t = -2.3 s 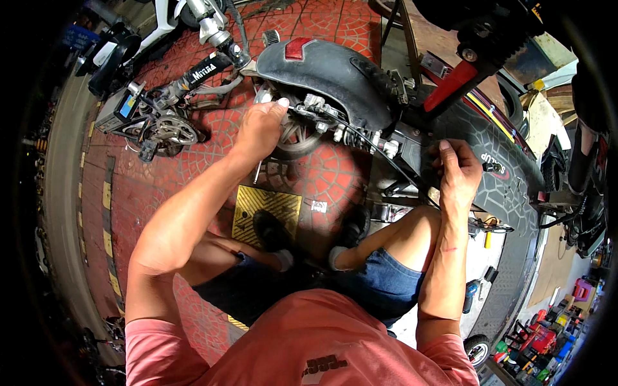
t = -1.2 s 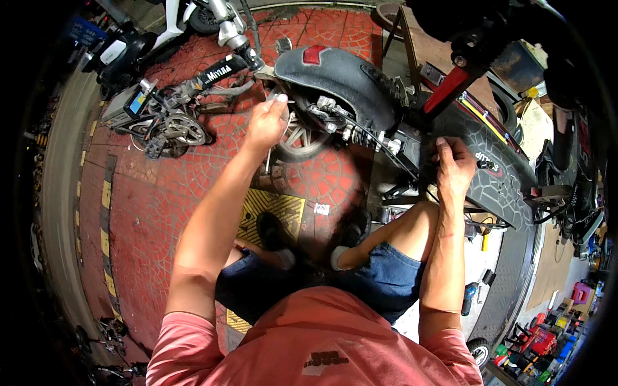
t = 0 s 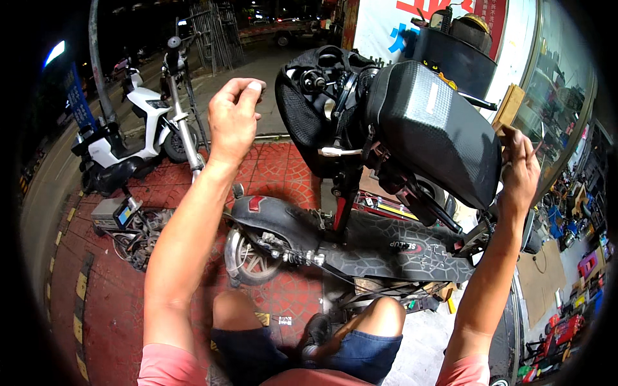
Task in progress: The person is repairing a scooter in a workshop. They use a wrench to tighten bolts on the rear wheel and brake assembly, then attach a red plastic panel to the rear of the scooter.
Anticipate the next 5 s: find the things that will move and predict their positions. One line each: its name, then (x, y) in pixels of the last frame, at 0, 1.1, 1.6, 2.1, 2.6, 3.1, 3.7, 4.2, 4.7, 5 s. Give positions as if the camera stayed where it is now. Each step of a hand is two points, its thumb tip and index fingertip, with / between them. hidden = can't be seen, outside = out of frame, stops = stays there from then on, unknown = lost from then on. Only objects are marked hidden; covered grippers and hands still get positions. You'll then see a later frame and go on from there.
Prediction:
left hand: (256, 84)/(263, 85) (394, 70)/(373, 58) (320, 64)/(313, 42) (241, 247)/(246, 246) (246, 226)/(253, 223) (290, 253)/(307, 250) (126, 211)/(143, 197) (151, 226)/(162, 220) (177, 230)/(191, 229) (179, 285)/(204, 289)
right hand: (519, 134)/(505, 131) (492, 97)/(475, 97) (485, 97)/(468, 97) (503, 82)/(489, 86) (513, 108)/(499, 112) (518, 107)/(503, 110) (513, 94)/(499, 98) (507, 98)/(492, 102) (505, 111)/(490, 114) (530, 135)/(514, 129)

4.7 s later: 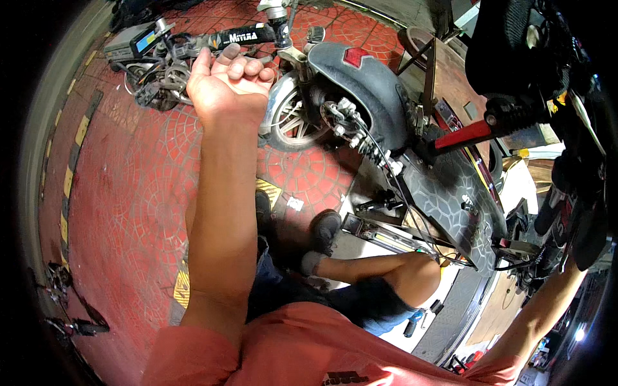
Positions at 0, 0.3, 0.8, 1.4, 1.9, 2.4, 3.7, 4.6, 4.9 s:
red plastic side panel with light strip: (380, 233) (380, 233) (380, 233) (380, 233) (380, 233) (380, 233) (356, 271) (361, 259) (362, 261)
left hand: (205, 53)/(231, 54) (174, 153)/(226, 174) (410, 370)/(413, 367) (462, 332)/(449, 336) (417, 325)/(415, 317) (395, 303)/(391, 292) (381, 275)/(385, 273) (391, 273)/(389, 267) (392, 275)/(391, 270)

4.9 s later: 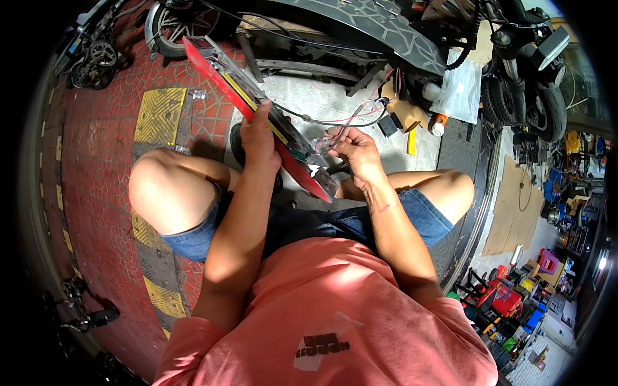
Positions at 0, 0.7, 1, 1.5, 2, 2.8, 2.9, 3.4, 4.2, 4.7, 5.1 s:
red plastic side panel with light strip: (261, 118) (262, 119) (260, 115) (262, 101) (258, 107) (276, 109) (277, 112) (275, 111) (282, 119) (280, 104) (283, 101)
red and black wire bundle: (359, 116) (367, 117) (366, 116) (365, 111) (362, 115) (382, 120) (381, 121) (382, 118) (381, 113) (385, 118) (388, 118)
left hand: (266, 103)/(272, 102) (272, 103)/(270, 101) (271, 101)/(268, 98) (281, 97)/(273, 90) (273, 98)/(265, 93) (291, 102)/(285, 98) (291, 103)/(288, 100) (288, 101)/(287, 97) (291, 104)/(298, 102) (293, 103)/(302, 93) (296, 100)/(307, 90)
right hand: (334, 142)/(329, 133) (332, 133)/(327, 124) (337, 156)/(335, 142) (332, 148)/(346, 141) (345, 173)/(338, 153) (374, 176)/(373, 160) (367, 175)/(365, 156) (379, 181)/(366, 166) (356, 172)/(341, 163) (365, 173)/(346, 163) (365, 173)/(348, 165)

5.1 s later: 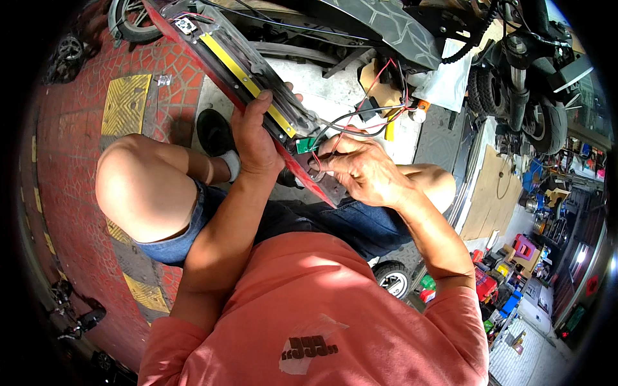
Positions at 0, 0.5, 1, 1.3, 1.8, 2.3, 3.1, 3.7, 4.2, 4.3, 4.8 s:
red plastic side panel with light strip: (249, 92) (248, 90) (253, 85) (258, 75) (255, 69) (241, 69) (245, 64) (247, 59) (243, 59) (248, 58) (249, 58)
red and black wire bundle: (369, 116) (375, 106) (377, 83) (377, 83) (377, 78) (364, 75) (363, 78) (371, 79) (367, 79) (369, 73) (364, 73)
left hand: (262, 94)/(276, 78) (256, 88)/(268, 77) (253, 78)/(271, 68) (264, 67)/(277, 59) (259, 52)/(268, 46) (245, 49)/(250, 39) (246, 50)/(252, 40) (250, 46)/(255, 37) stops
right hand: (340, 173)/(321, 165) (333, 197)/(325, 155) (341, 165)/(341, 136) (353, 141)/(353, 115) (399, 69)/(392, 74) (392, 48)/(391, 50) (400, 54)/(389, 54) (407, 66)/(382, 62) (399, 60)/(386, 59) (403, 60)/(393, 56) (400, 61)/(388, 62)

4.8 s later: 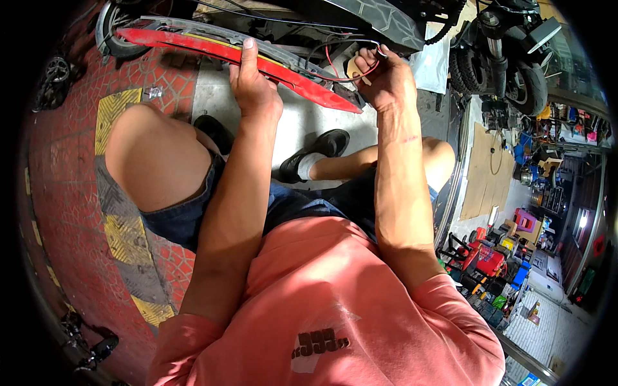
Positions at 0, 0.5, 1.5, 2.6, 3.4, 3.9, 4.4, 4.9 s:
left hand: (246, 43)/(250, 35) (247, 43)/(247, 37) (253, 43)/(247, 35) (266, 44)/(259, 37) (258, 46)/(252, 38) stops

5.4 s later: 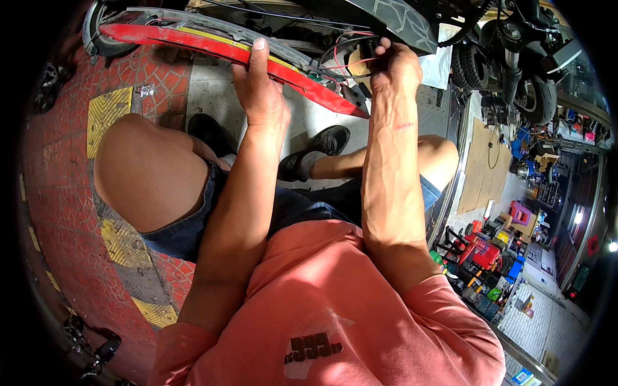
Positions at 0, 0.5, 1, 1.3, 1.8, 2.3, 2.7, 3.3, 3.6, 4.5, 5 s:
red plastic side panel with light strip: (243, 52) (249, 49) (244, 50) (249, 44) (243, 44) (242, 41) (238, 34) (236, 29) (237, 30) (232, 30) (199, 20)
red and black wire bundle: (357, 54) (363, 55) (360, 57) (363, 55) (363, 51) (351, 53) (356, 52) (345, 45) (346, 47) (345, 44) (355, 32)
left hand: (260, 42)/(255, 33) (264, 40)/(259, 34) (263, 41)/(257, 33) (265, 37)/(258, 28) (263, 38)/(257, 28) (267, 34)/(254, 24) (269, 30)/(252, 19) (253, 18)/(241, 10) (257, 19)/(247, 9) (263, 23)/(245, 14) (257, 23)/(244, 13)
right hand: (394, 43)/(393, 40) (398, 51)/(384, 51) (395, 39)/(393, 55) (397, 42)/(386, 52) (397, 42)/(389, 39) (373, 35)/(365, 52) (389, 40)/(378, 42) (378, 39)/(363, 45) (383, 39)/(370, 44) (376, 43)/(374, 58) (257, 1)/outside

